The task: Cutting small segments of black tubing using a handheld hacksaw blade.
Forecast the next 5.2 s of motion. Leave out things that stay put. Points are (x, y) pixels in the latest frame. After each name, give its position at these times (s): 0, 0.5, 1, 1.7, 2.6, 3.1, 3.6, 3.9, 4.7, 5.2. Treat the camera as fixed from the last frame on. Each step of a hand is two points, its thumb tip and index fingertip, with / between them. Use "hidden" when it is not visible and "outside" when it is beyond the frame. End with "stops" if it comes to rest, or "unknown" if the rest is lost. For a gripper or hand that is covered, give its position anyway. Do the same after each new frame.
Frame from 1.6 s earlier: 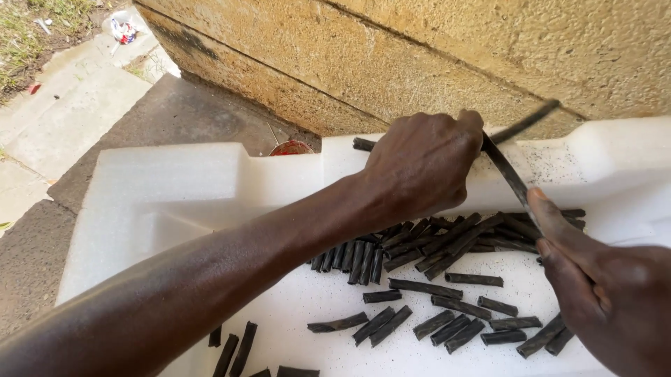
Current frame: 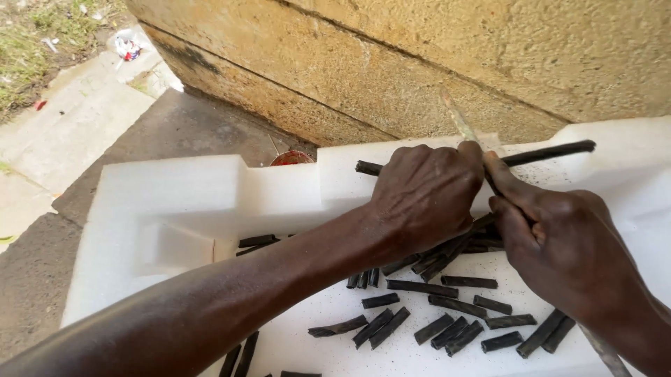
hacksaw blade: (524, 218) (503, 206) (511, 201) (506, 204) (523, 222) (527, 229) (553, 260) (600, 266) (528, 210) (519, 219)
long black tube: (486, 164) (467, 156) (468, 158) (470, 165) (481, 172) (482, 172) (475, 167) (472, 150) (464, 154) (463, 153)
left hand: (450, 192)/(458, 174) (444, 174)/(453, 161) (440, 186)/(448, 171) (451, 189)/(454, 172) (458, 187)/(461, 182) (472, 179)/(462, 188) (456, 172)/(456, 177) (474, 152)/(462, 158) (432, 162)/(427, 180) (432, 166)/(429, 167)
right hand: (511, 209)/(485, 154) (513, 248)/(501, 187) (526, 243)/(509, 191) (504, 222)/(488, 168) (541, 253)/(522, 200) (550, 264)/(524, 211) (583, 318)/(564, 254) (619, 331)/(626, 257) (526, 228)/(510, 166) (536, 242)/(512, 181)

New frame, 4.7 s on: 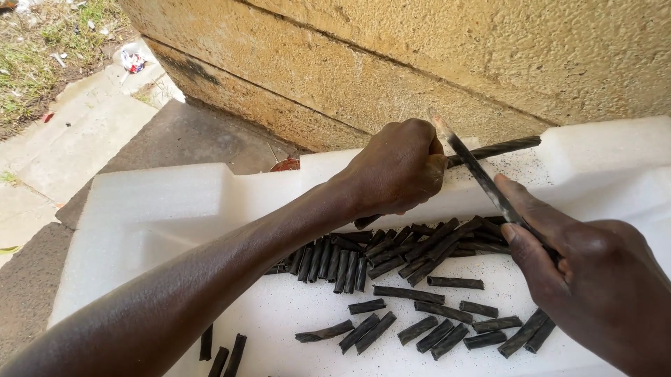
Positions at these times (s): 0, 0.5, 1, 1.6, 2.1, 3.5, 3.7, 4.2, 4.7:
hacksaw blade: (514, 217) (507, 226) (500, 217) (496, 226) (488, 212) (530, 304) (440, 320) stops
long black tube: (449, 162) (448, 161) (452, 168) (451, 166) (447, 157) (439, 152) (450, 187) (418, 227) (439, 218)
left hand: (419, 170)/(412, 188) (420, 174)/(416, 175) (442, 170)/(438, 194) (433, 170)/(430, 184) (437, 157)/(427, 185) (430, 142)/(431, 163) (437, 178)/(442, 195) (402, 233)/(402, 236) (414, 232)/(411, 236)
right hand: (513, 235)/(496, 173) (523, 249)/(499, 187) (510, 232)/(488, 177) (509, 253)/(493, 193) (497, 237)/(474, 181) (541, 316)/(527, 285) (489, 231)/(503, 176) (412, 238)/(440, 236) (426, 223)/(396, 224)

